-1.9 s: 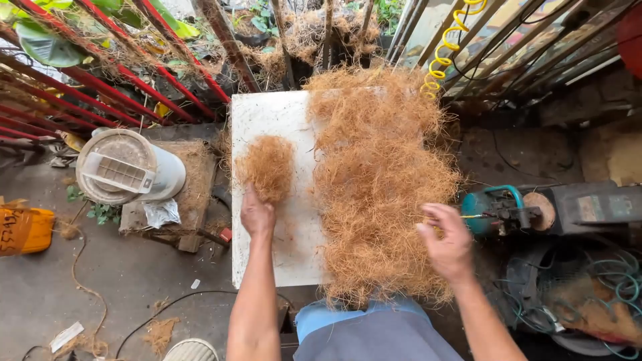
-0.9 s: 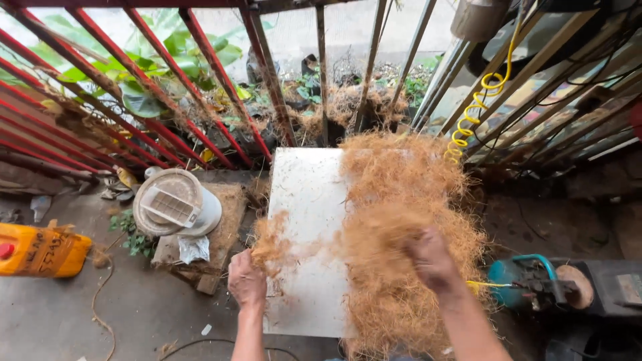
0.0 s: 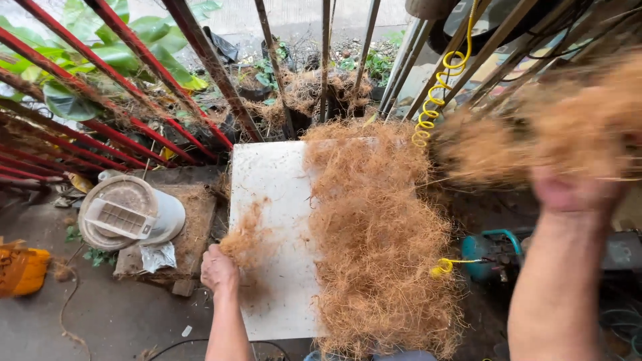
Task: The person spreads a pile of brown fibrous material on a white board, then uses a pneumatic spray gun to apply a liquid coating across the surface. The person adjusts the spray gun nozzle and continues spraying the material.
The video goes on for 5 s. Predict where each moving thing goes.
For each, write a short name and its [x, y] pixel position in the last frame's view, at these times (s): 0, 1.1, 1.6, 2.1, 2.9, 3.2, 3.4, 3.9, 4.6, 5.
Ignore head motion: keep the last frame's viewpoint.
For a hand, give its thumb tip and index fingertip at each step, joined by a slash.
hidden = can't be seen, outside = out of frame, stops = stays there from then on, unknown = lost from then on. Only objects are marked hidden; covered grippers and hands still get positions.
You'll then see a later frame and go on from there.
small clump of brown fiber: [247, 241] [265, 235] stops
large mat of brown fiber: [379, 241] [379, 241] [379, 241] [382, 223] [381, 213] [383, 213] [382, 209] [390, 199] [385, 212] [380, 220]
left hand: [224, 256]/[220, 254] [317, 162]/[313, 160] [361, 171]/[347, 159] [321, 165]/[310, 161] [393, 199]/[398, 195] [379, 206]/[384, 203] [395, 201]/[398, 202] [418, 201]/[416, 187] [359, 192]/[334, 179] [336, 195]/[322, 178]
right hand: [523, 157]/[509, 143] [396, 157]/[396, 162] [377, 162]/[377, 156] [423, 159]/[430, 143] [415, 185]/[413, 177] [444, 180]/[446, 178] [410, 195]/[416, 183] [436, 178]/[435, 179] [377, 185]/[379, 163] [397, 183]/[396, 163]

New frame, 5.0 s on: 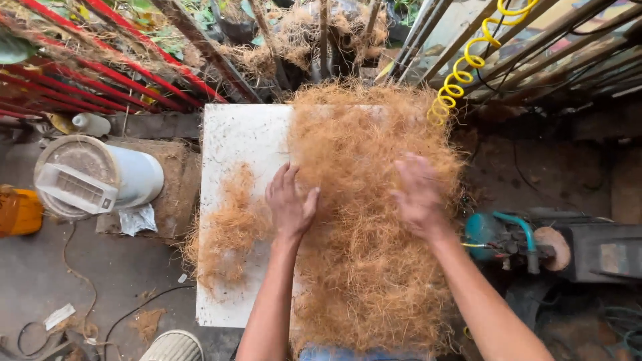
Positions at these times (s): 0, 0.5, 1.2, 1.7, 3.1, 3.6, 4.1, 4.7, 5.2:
small clump of brown fiber: [227, 233] [230, 226] [142, 283] [113, 327] [253, 206] stops
large mat of brown fiber: [369, 221] [368, 225] [368, 225] [368, 225] [368, 225] [371, 208] [373, 196] stops
left hand: [316, 190]/[299, 168] [262, 254]/[236, 230] [102, 315]/[86, 311] outside [335, 243]/[328, 212] [328, 123]/[328, 131] [333, 92]/[309, 99] [375, 123]/[375, 127] [366, 124]/[368, 99]
right hand: [393, 187]/[395, 161] [451, 296]/[470, 275] [398, 326]/[417, 296] outside/[266, 292] [425, 241]/[427, 227] [400, 126]/[392, 131] [440, 88]/[438, 102] [421, 105]/[424, 104] [460, 102]/[470, 98]

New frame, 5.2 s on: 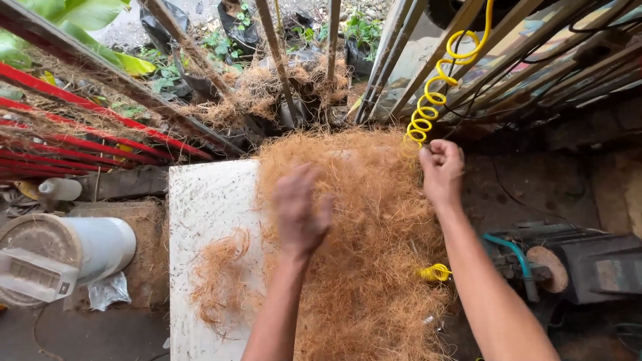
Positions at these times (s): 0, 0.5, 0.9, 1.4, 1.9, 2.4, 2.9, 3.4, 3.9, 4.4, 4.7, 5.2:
small clump of brown fiber: [223, 279] [223, 279] [223, 279] [223, 279] [208, 263] outside outside outside hidden hidden hidden hidden
large mat of brown fiber: [351, 246] [352, 253] [350, 267] [351, 278] [341, 315] [341, 315] [341, 315] [341, 315] [340, 296] [346, 287] [345, 304] [342, 312]
left hand: [326, 189]/[323, 165] [286, 189]/[269, 187] [271, 320]/[255, 310] outside/[271, 344] [209, 296]/[188, 286] outside outside outside outside outside outside outside
right hand: [424, 150]/[433, 144] [400, 176]/[398, 167] [428, 294]/[439, 271] [417, 350]/[419, 337] outside/[456, 355] outside outside outside outside outside outside outside

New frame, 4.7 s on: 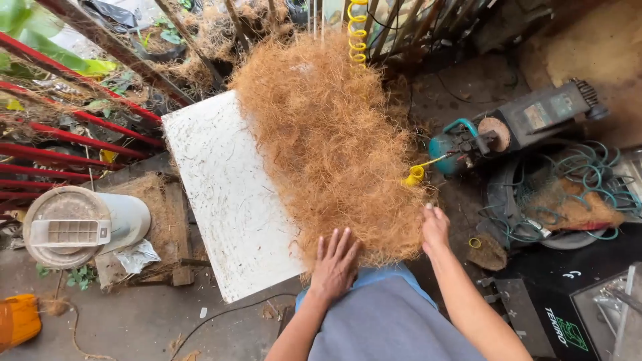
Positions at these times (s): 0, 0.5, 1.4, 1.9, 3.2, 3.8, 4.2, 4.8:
large mat of brown fiber: [331, 152] [330, 156] [330, 157] [330, 157] [326, 110] [321, 101] [321, 105] [322, 110]
left hand: [358, 267]/[359, 239] [378, 277]/[399, 258] [313, 266]/[281, 252] [284, 238]/[262, 216] [288, 76]/[287, 73] [305, 50]/[285, 36] [283, 71]/[277, 58] [256, 75]/[227, 60]
right hand: [428, 204]/[420, 208] [403, 239]/[404, 235] [442, 217]/[445, 205] [376, 195]/[376, 180] [296, 81]/[291, 56] [311, 43]/[313, 44] [321, 28]/[324, 25] [339, 48]/[344, 30]

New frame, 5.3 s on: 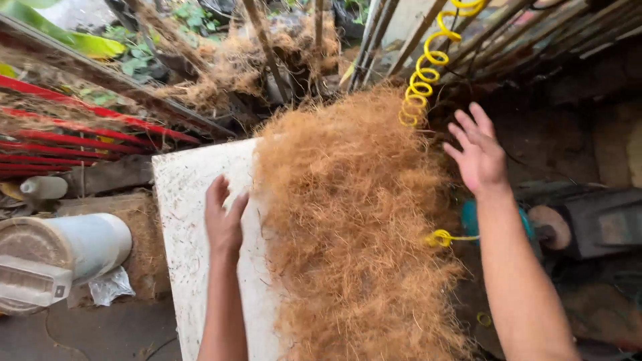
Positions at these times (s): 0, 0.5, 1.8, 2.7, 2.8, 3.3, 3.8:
large mat of brown fiber: [353, 231] [356, 258] [361, 269] [359, 278] [363, 281] [356, 283] [357, 269]
left hand: [249, 193]/[222, 176] [311, 341]/[283, 309] [265, 345]/[255, 318] outside/[320, 325] [326, 350]/[310, 316] [310, 325]/[283, 308] [294, 321]/[273, 301]
right hand: [466, 134]/[473, 105] [424, 328]/[442, 298] [475, 337]/[477, 312] outside outside [382, 352]/[387, 324] [359, 331]/[369, 299]

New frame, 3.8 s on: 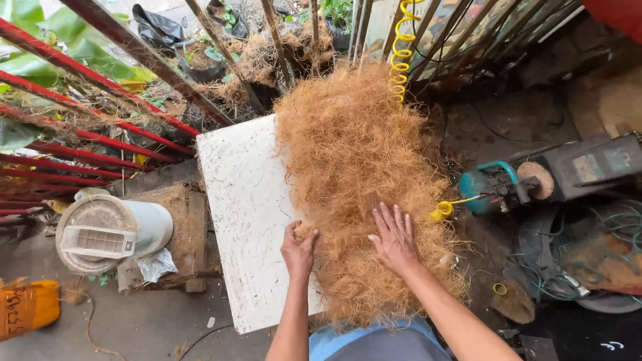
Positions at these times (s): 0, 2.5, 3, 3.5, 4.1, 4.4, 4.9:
large mat of brown fiber: [363, 196] [373, 187] stops
metal spray gun with canister: hidden outside outside outside [550, 56] [575, 4] outside
yellow coiled air hose: [402, 55] [402, 55] [402, 55] [440, 118] [455, 148] [414, 144] [449, 138]
right hand: [370, 236]/[374, 212] outside outside outside [611, 32]/[560, 37] outside outside

